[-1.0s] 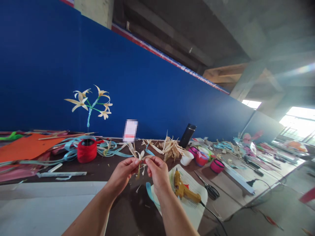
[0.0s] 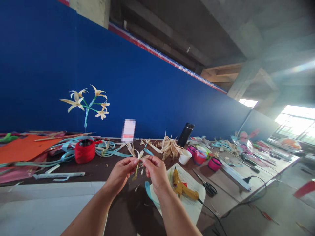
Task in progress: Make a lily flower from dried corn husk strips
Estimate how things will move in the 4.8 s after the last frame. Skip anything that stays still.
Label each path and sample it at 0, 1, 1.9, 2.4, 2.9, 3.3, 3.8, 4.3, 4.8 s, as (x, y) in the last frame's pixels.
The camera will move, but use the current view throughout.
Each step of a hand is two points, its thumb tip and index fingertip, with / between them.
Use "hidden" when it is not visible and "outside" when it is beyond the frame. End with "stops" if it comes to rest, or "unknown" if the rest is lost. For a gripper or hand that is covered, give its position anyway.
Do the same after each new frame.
yellow hot glue gun: (181, 186) (181, 186) (181, 186) (181, 184) (185, 174) (163, 181) stops
right hand: (144, 159)/(144, 164) (144, 159)/(143, 164) (187, 175)/(185, 174) (189, 195)/(182, 179) (181, 185)/(180, 178) (160, 198)/(159, 190) stops

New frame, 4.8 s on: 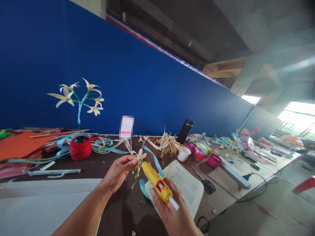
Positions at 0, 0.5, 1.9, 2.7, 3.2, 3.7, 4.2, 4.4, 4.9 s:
yellow hot glue gun: (157, 182) (155, 182) (156, 182) (156, 183) (155, 184) (158, 184) (167, 186) (168, 184) (170, 186)
right hand: (157, 195)/(157, 187) (156, 194)/(156, 186) (156, 195)/(157, 187) (157, 195)/(157, 189) (156, 194)/(155, 188) (158, 196)/(158, 190) (175, 194)/(172, 184) (176, 192)/(173, 184) (175, 192)/(171, 176)

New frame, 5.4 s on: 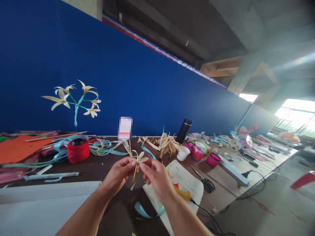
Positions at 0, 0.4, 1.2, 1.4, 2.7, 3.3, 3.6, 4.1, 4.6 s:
right hand: (142, 163)/(141, 165) (141, 162)/(140, 163) (143, 162)/(142, 165) (143, 162)/(143, 164) (144, 160)/(144, 163) (147, 157)/(144, 163) (146, 158)/(143, 165) (145, 159)/(142, 165) (144, 160)/(141, 167)

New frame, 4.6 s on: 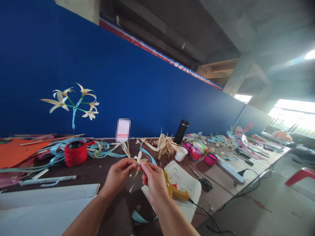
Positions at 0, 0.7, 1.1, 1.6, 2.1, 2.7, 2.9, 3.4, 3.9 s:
left hand: (137, 164)/(137, 167) (138, 164)/(137, 165) (137, 163)/(138, 164) (134, 160)/(134, 159) (134, 161)/(133, 168) (136, 163)/(133, 169) (135, 163)/(133, 168) (135, 162)/(133, 167) (138, 163)/(136, 166)
right hand: (143, 162)/(139, 168) (145, 164)/(150, 154) (138, 167)/(140, 162) (140, 163)/(140, 162) (139, 168)/(138, 166) stops

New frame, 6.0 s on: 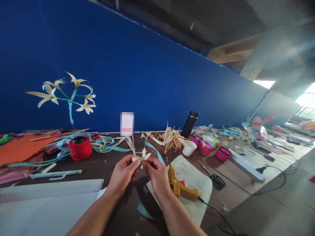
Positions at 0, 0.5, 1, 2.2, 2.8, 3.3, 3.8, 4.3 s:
corn husk lily flower: (143, 157) (143, 158) (148, 155) (142, 158) (135, 164) stops
left hand: (141, 159)/(141, 160) (142, 159)/(143, 158) (120, 148)/(118, 148) (130, 158)/(130, 159) (126, 159)/(129, 159) (127, 160)/(127, 162) (128, 161)/(130, 161) (129, 160)/(131, 160)
right hand: (144, 162)/(144, 162) (144, 162)/(145, 162) (149, 159)/(148, 159) (145, 164)/(144, 164) (138, 171)/(139, 169) (137, 171)/(135, 165) (138, 171)/(137, 169) (138, 171)/(138, 169)

